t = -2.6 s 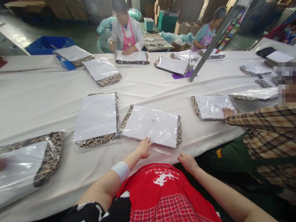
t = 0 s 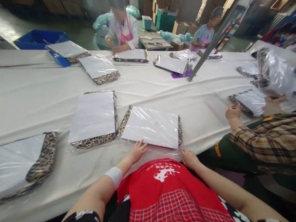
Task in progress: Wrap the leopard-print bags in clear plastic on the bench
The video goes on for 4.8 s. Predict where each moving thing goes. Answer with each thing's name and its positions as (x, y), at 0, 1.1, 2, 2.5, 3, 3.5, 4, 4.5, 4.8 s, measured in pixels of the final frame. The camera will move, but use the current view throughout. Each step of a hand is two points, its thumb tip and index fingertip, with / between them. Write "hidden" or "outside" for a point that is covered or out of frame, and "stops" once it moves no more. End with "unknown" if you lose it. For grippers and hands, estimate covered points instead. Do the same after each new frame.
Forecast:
left hand: (143, 152)/(146, 151) (146, 141)/(147, 139) (129, 141)/(130, 143) (126, 146)/(131, 148) unknown
right hand: (183, 160)/(181, 152) (186, 140)/(186, 145) (154, 139)/(155, 142) (155, 139)/(155, 142) (154, 139)/(155, 142) (154, 144)/(155, 145) (156, 149)/(157, 150) (156, 150)/(156, 150) (147, 141)/(149, 144)

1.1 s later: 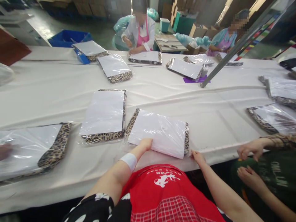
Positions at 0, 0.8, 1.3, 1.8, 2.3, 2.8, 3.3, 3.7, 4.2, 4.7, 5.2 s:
leopard-print bag with white paper in clear plastic: (158, 133) (160, 132) (160, 132) (159, 132) (158, 132) (158, 133) (159, 132) (160, 131) (152, 132) (158, 132) (160, 133)
left hand: (150, 145)/(151, 143) (134, 142)/(135, 145) (131, 147)/(134, 149) unknown
right hand: (192, 150)/(191, 156) (158, 144)/(159, 147) (159, 144)/(159, 147) (159, 144)/(159, 147) (158, 149)/(158, 149) (159, 155)/(160, 155) (159, 155)/(159, 156) (151, 145)/(153, 148) (153, 152)/(149, 152) (154, 159)/(152, 159) (152, 161)/(151, 160)

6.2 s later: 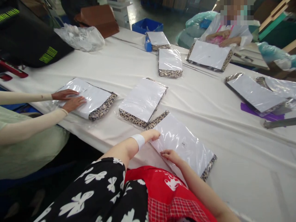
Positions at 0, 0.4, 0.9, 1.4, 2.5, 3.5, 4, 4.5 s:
right hand: (162, 155)/(161, 155) (168, 165)/(169, 164) (175, 172)/(176, 172) (184, 172)/(182, 172) (191, 179)/(193, 183) unknown

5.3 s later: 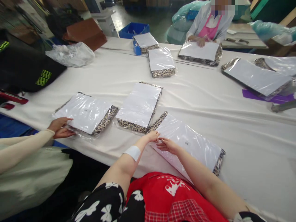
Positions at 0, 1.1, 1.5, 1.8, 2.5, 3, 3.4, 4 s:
left hand: (160, 134)/(159, 137) (140, 146)/(147, 140) (147, 133)/(147, 137) (147, 131)/(146, 136) (157, 146)/(157, 137) (155, 141)/(154, 132) unknown
right hand: (160, 140)/(158, 139) (161, 142)/(159, 140) (161, 141)/(159, 140) (164, 137)/(161, 136) (177, 136)/(171, 136) (205, 177)/(198, 175) (227, 186)/(227, 186) (194, 179)/(201, 164)

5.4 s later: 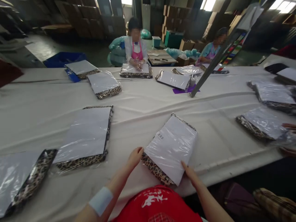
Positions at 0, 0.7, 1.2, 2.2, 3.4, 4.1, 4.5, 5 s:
leopard-print bag with white paper in clear plastic: (170, 149) (171, 145) (170, 143) (170, 143) (171, 143) (173, 142) stops
left hand: (143, 148)/(144, 148) (158, 139)/(158, 135) (159, 138)/(156, 137) (155, 138)/(158, 135) (159, 140)/(161, 135) (160, 138)/(160, 136) stops

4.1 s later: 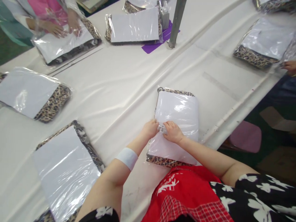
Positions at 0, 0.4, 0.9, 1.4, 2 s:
right hand: (164, 133)/(163, 125) (164, 131)/(163, 124) (162, 133)/(160, 126) (162, 131)/(160, 127) (193, 136)/(195, 134)

